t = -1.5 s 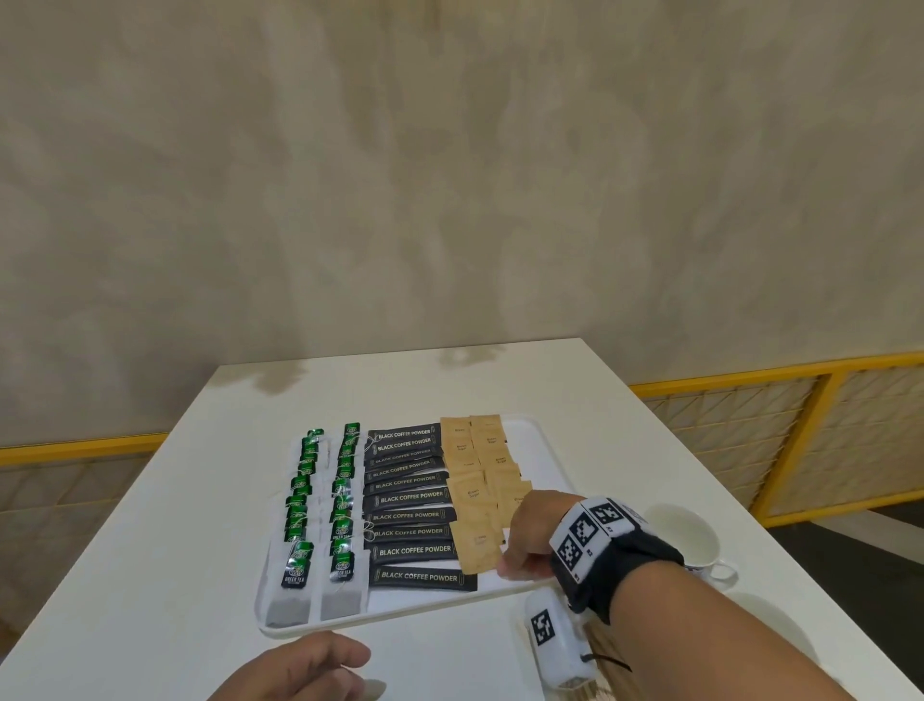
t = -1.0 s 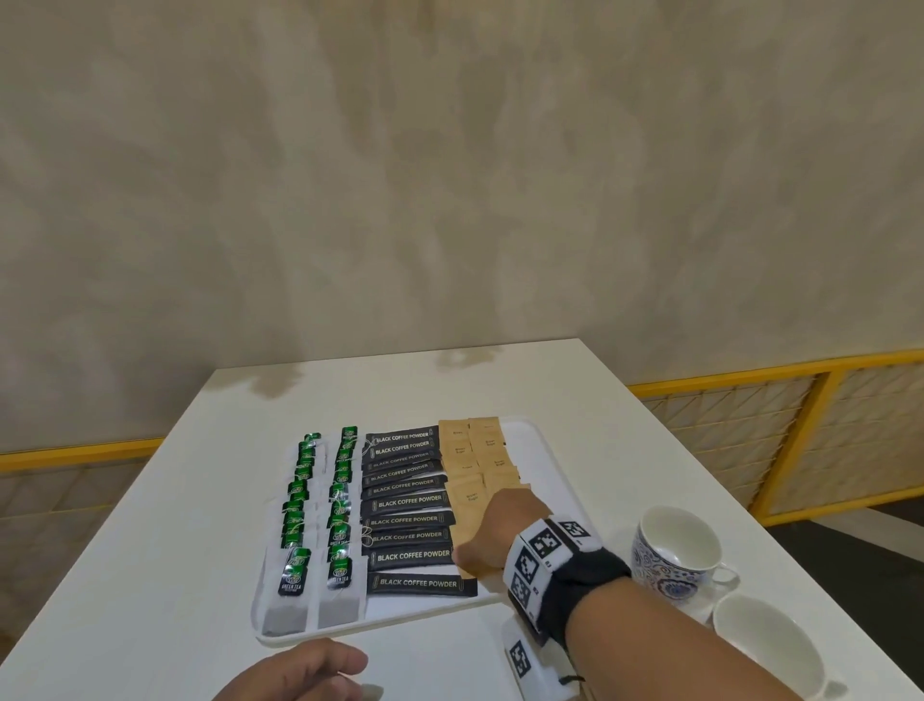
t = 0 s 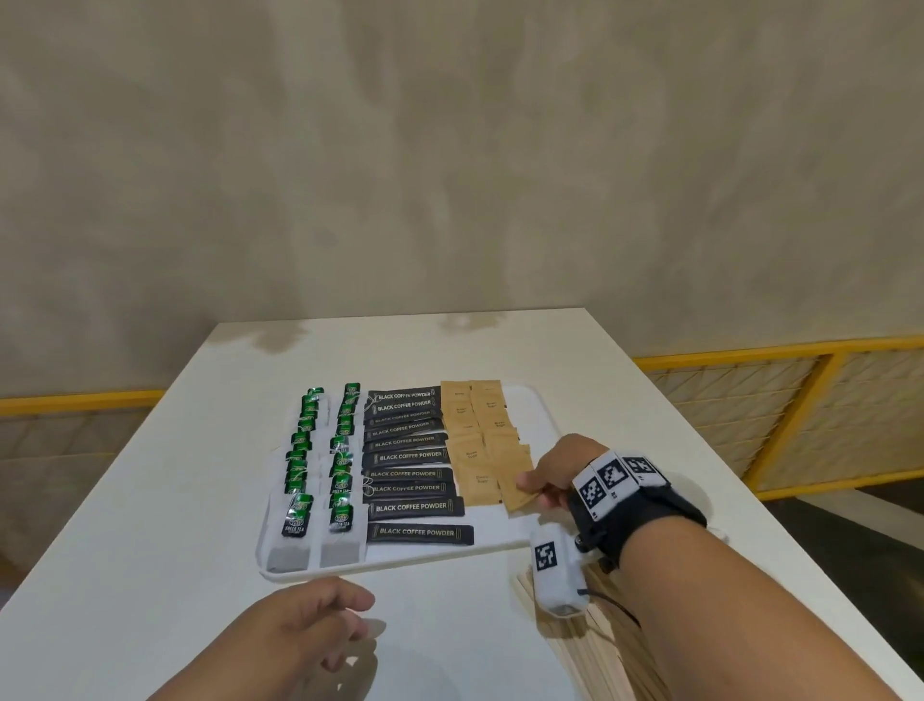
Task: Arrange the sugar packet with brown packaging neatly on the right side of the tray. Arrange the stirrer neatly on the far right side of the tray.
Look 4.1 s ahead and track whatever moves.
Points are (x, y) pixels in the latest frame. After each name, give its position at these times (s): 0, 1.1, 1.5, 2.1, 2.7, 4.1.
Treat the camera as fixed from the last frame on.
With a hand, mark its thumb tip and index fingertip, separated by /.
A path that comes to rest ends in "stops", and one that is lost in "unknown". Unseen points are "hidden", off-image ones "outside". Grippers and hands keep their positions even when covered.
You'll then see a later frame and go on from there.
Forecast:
brown sugar packet: (517, 489) (524, 499) (529, 521) stops
bundle of wooden stirrers: (621, 643) (621, 643) (621, 643) (625, 657) (573, 695) hidden
right hand: (522, 487)/(539, 491) (532, 458)/(542, 448) (529, 655)/(622, 589) (580, 639)/(601, 593) (546, 637)/(562, 612) (420, 539)/(419, 509)

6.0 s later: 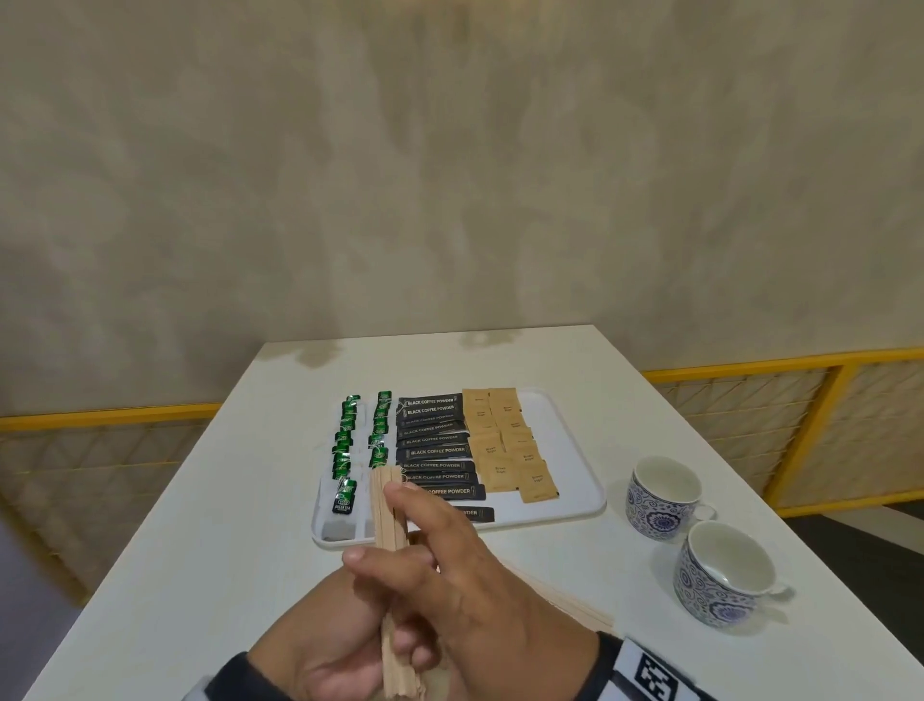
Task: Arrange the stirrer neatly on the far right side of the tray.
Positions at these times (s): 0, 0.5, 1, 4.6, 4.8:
bundle of wooden stirrers: (393, 578) (403, 584) (410, 576) (543, 425) (543, 425)
bundle of wooden stirrers: (566, 607) (566, 607) (566, 607) (566, 607) (507, 644)
right hand: (667, 68)/outside (405, 583)/(382, 511) (423, 582)/(399, 493) unknown

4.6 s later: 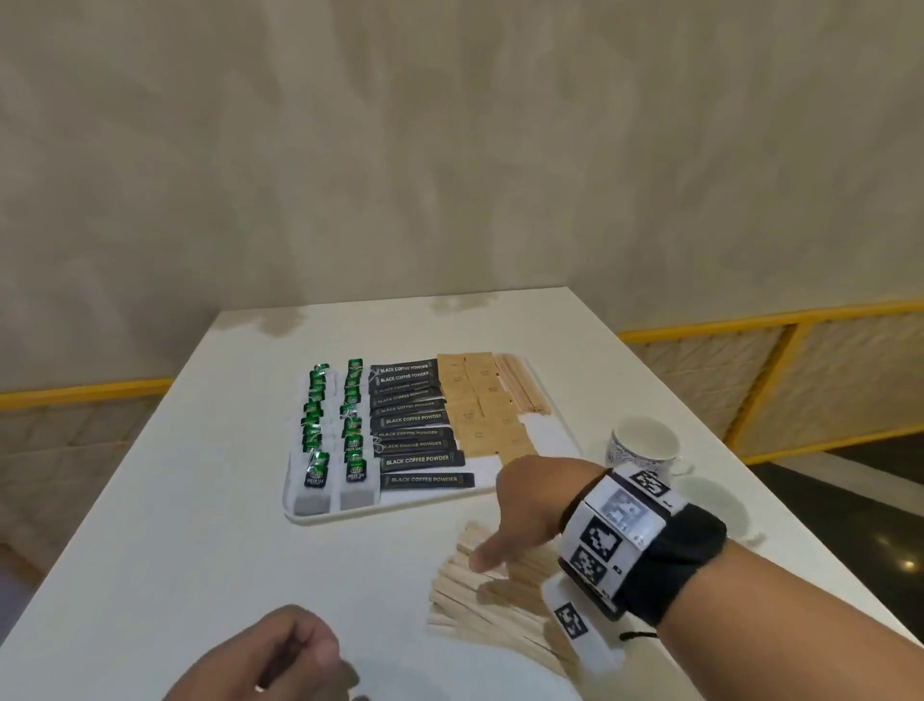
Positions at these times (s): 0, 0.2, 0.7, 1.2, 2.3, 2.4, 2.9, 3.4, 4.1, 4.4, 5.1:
bundle of wooden stirrers: (498, 604) (497, 593) (485, 581) (467, 584) (461, 560) (447, 542) (397, 528) (382, 511) (403, 550) (405, 618) (387, 538)

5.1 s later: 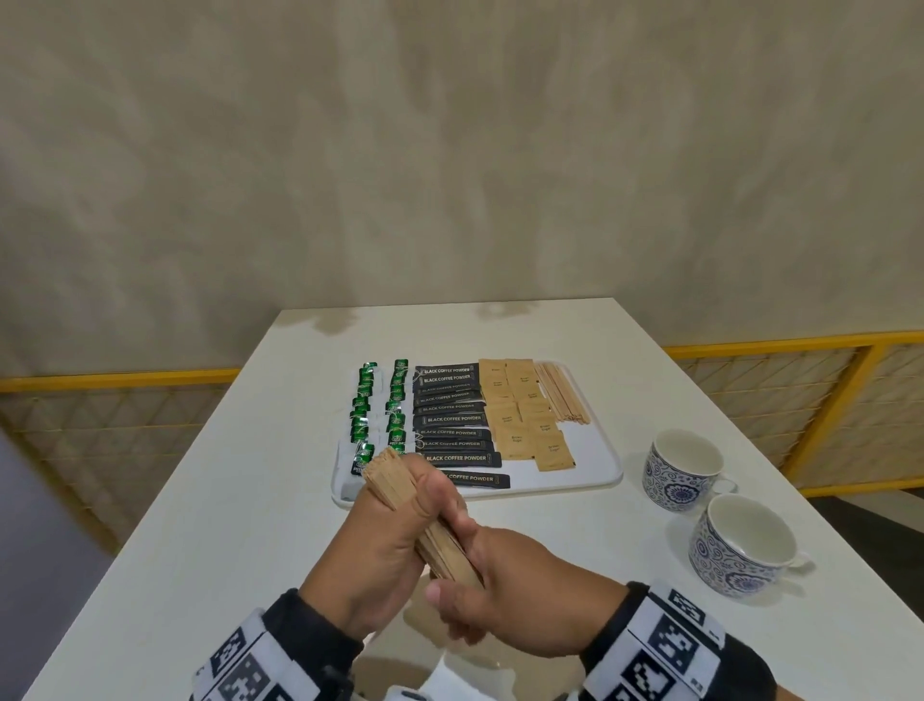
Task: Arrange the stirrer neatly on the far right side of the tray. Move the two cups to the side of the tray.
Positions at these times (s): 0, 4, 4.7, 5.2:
bundle of wooden stirrers: (424, 528) (573, 433) stops
white tray with packets: (472, 429) (471, 426) (462, 411) (449, 366)
left hand: (452, 495)/(447, 509) (333, 470)/(330, 484) (330, 460)/(341, 473) (345, 412)/(340, 417)
right hand: (420, 583)/(418, 565) (601, 453)/(601, 451) (588, 428)/(585, 426) (559, 386)/(559, 391)

